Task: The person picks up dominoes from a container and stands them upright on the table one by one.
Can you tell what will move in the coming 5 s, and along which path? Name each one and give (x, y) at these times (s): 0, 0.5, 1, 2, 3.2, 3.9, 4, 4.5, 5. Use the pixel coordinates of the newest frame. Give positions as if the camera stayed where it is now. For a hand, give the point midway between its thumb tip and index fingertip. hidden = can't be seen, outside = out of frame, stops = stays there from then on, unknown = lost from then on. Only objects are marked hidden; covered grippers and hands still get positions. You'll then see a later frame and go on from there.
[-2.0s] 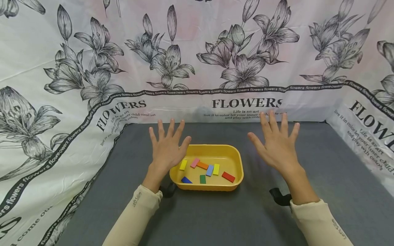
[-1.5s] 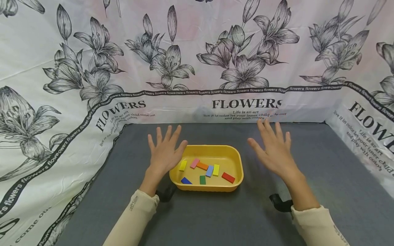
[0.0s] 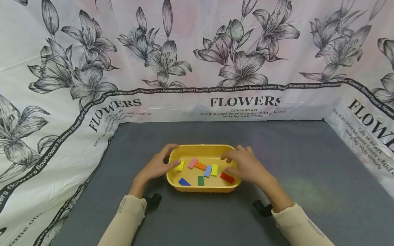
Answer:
red domino: (227, 178) (225, 177) (224, 174) (247, 153) (254, 164) stops
right hand: (226, 165) (227, 175) (228, 176) (248, 153) (257, 164) (258, 164) (258, 163) (248, 157) (225, 166)

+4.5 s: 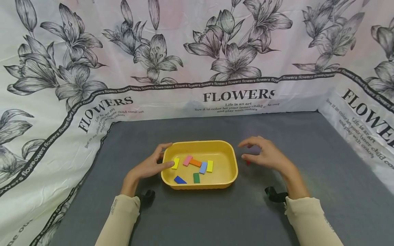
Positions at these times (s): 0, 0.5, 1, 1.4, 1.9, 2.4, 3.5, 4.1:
yellow domino: (210, 166) (210, 166) (210, 166) (210, 168) (212, 170) (211, 171) (229, 148) (253, 147)
right hand: (243, 152) (220, 163) (211, 167) (211, 168) (212, 171) (211, 171) (231, 150) (255, 146)

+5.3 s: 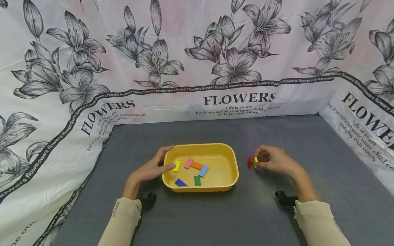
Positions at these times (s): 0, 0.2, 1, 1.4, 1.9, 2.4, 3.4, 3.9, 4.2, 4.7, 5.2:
yellow domino: (255, 162) (256, 162) (247, 165) (247, 165) (245, 165) (249, 167) (257, 171) (258, 170) (258, 169) stops
right hand: (258, 162) (258, 162) (256, 162) (246, 163) (240, 166) (243, 166) (249, 162) (248, 162) (248, 162) (258, 168) (257, 167)

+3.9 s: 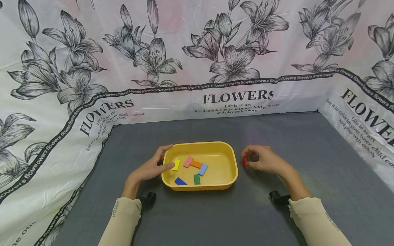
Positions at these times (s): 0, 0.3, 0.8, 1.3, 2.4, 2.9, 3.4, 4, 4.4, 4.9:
yellow domino: (257, 168) (257, 167) (258, 166) (256, 165) (252, 162) stops
right hand: (247, 160) (247, 160) (257, 166) (256, 165) (255, 163) (254, 163) (254, 163) (254, 163) (250, 154) (214, 163)

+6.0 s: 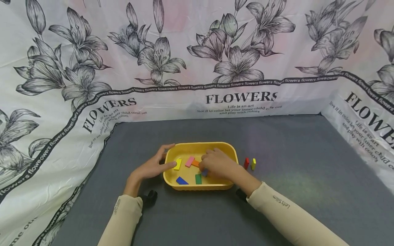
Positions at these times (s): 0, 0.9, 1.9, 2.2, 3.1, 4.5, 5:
light blue domino: (206, 173) (209, 166) (248, 150) (265, 150) (260, 163) hidden (260, 164)
right hand: (207, 172) (210, 167) (250, 150) (266, 151) (262, 163) (247, 151) (222, 157)

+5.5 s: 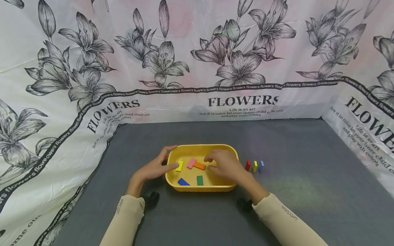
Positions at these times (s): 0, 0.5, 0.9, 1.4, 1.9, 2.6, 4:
orange domino: (199, 165) (197, 165) (198, 165) (198, 165) (202, 165) (223, 151) (269, 159)
right hand: (209, 164) (201, 163) (201, 166) (203, 169) (205, 165) (225, 152) (271, 160)

